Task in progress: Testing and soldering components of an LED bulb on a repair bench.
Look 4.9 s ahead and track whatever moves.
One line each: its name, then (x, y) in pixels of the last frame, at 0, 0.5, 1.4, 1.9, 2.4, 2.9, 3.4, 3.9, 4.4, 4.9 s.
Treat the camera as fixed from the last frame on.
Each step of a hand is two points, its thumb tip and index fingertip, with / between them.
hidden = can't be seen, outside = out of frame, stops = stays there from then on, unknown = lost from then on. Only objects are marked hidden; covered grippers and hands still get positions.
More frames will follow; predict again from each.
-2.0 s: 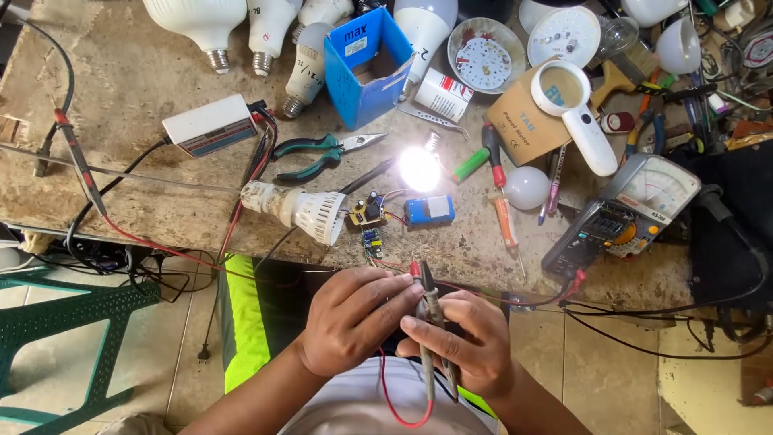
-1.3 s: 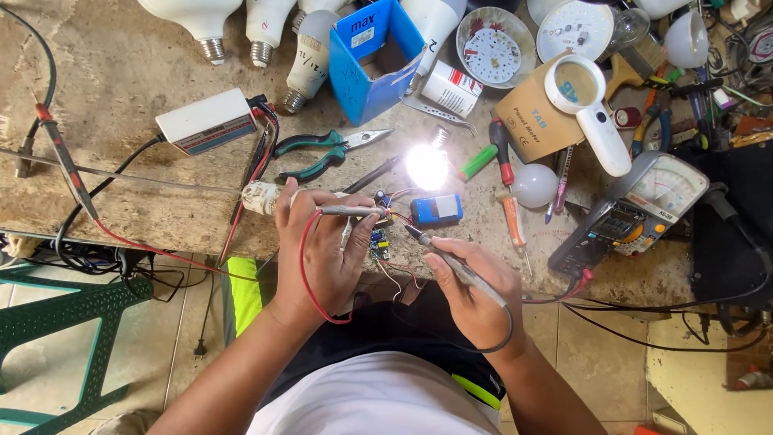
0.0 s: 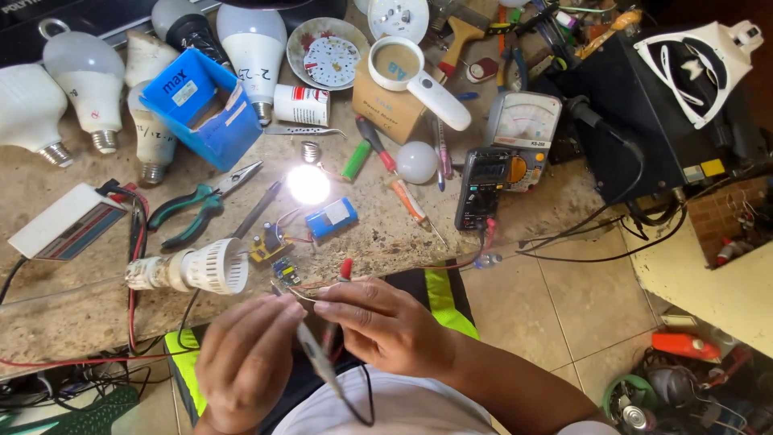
red multimeter test probe: (336, 312) (361, 298) (325, 267) (323, 262) (321, 261) (317, 261) (316, 262) (318, 261) (318, 262) (321, 256)
black multimeter test probe: (309, 343) (215, 314) (236, 271) (245, 268) (255, 269) (256, 269) (249, 264) (252, 259) (262, 254) (261, 252)
left hand: (299, 324)/(296, 309) (250, 286)/(247, 273) (257, 261)/(250, 258) (262, 258)/(254, 251) (264, 259)/(260, 252) (263, 259)/(259, 251) (264, 252)/(258, 248) (265, 250)/(260, 245) (271, 247)/(263, 241) (275, 254)/(269, 241)
right hand: (338, 324)/(320, 308) (368, 279)/(368, 271) (306, 265)/(305, 256) (304, 263)/(303, 253) (303, 264)/(302, 253) (301, 263)/(300, 254) (300, 263)/(295, 255) (302, 263)/(297, 255) (301, 263)/(294, 256) (306, 259)/(297, 252)

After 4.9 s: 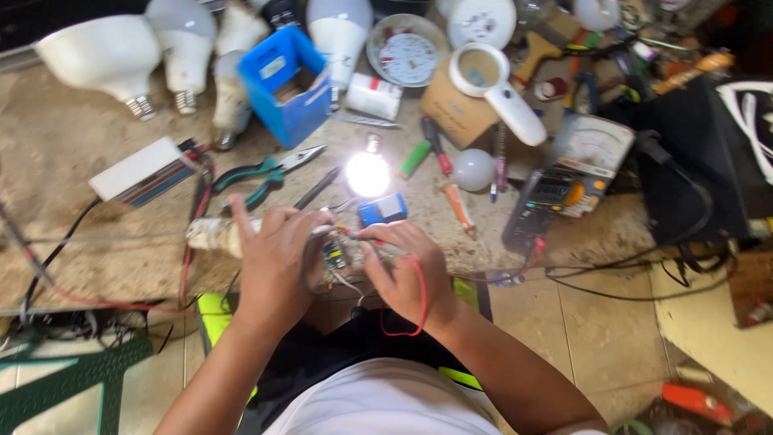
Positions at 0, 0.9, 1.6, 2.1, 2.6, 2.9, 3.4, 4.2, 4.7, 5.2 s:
red multimeter test probe: (380, 245) (376, 243) (376, 244) (375, 247) (371, 238) (366, 230) stops
black multimeter test probe: (321, 231) (312, 226) (318, 226) (327, 228) (333, 226) (332, 220) (331, 213) (327, 210) (328, 209) (333, 205)
left hand: (334, 235)/(330, 222) (330, 229)/(321, 219) (332, 228)/(326, 220) (334, 229)/(331, 220) (338, 227)/(336, 224) (333, 223)/(334, 222) (329, 217)/(329, 218) (325, 220)/(327, 217) (326, 219)/(329, 214) (330, 211)/(330, 209)

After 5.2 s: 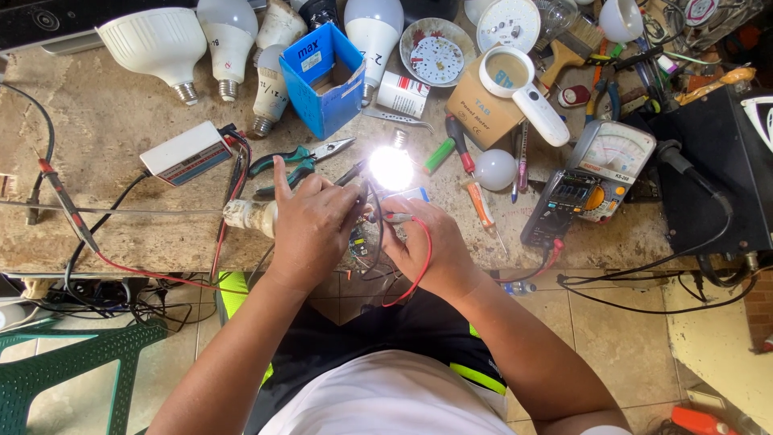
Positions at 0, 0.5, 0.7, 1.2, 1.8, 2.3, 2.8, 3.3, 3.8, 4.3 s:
left hand: (361, 199)/(361, 197) (363, 206)/(363, 208) (363, 206)/(362, 209) (365, 206)/(361, 207) (367, 207)/(365, 203) (349, 215)/(344, 195) (284, 366)/(278, 350) (282, 349)/(274, 332) (280, 343)/(272, 332) (281, 342)/(273, 333)
right hand: (384, 223)/(379, 216) (382, 220)/(384, 219) (383, 222)/(383, 210) (380, 220)/(377, 207) (370, 210)/(374, 195) (368, 208)/(370, 201) (367, 210)/(364, 201) (366, 211)/(373, 218) (365, 206)/(360, 198) (366, 207)/(366, 195)

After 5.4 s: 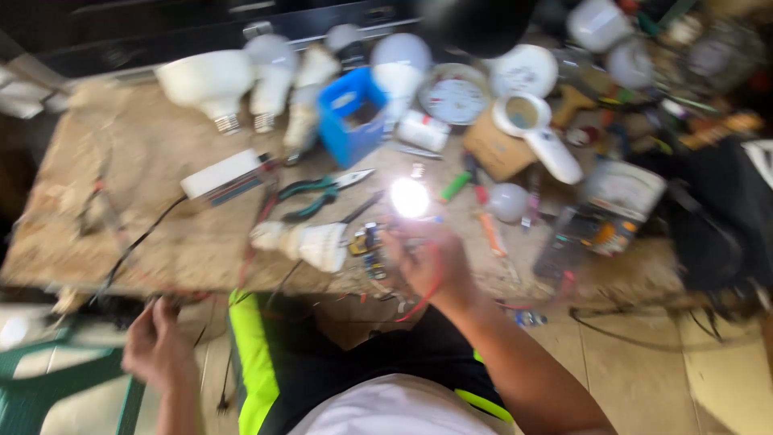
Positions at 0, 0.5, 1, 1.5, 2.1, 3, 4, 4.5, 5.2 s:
left hand: (159, 303)/(156, 302) (151, 304)/(150, 318) (146, 305)/(140, 317) (154, 308)/(150, 315) (156, 300)/(154, 304) (142, 290)/(109, 301) (160, 303)/(154, 308) stops
right hand: (386, 234)/(382, 223) (393, 235)/(390, 232) (391, 235)/(393, 235) (388, 235)/(391, 230) (388, 233)/(393, 237) (386, 234)/(385, 224) stops

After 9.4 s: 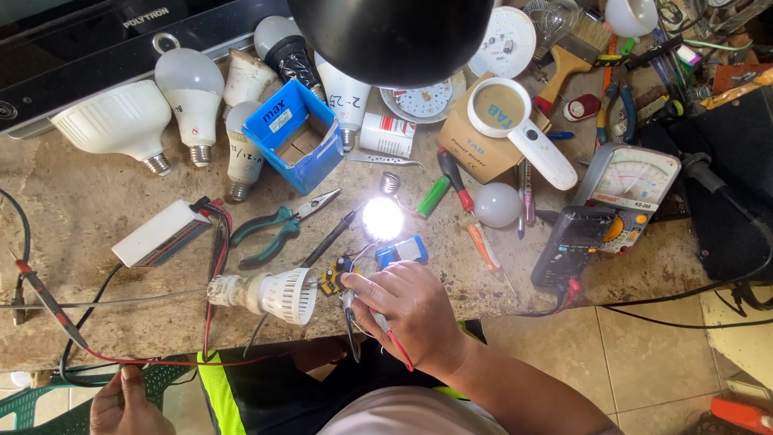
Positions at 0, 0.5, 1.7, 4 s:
left hand: (126, 364)/(129, 374) (128, 363)/(131, 377) (131, 360)/(132, 366) outside
right hand: (352, 296)/(345, 280) (354, 293)/(344, 278) (354, 294)/(341, 279) (370, 231)/(365, 208)

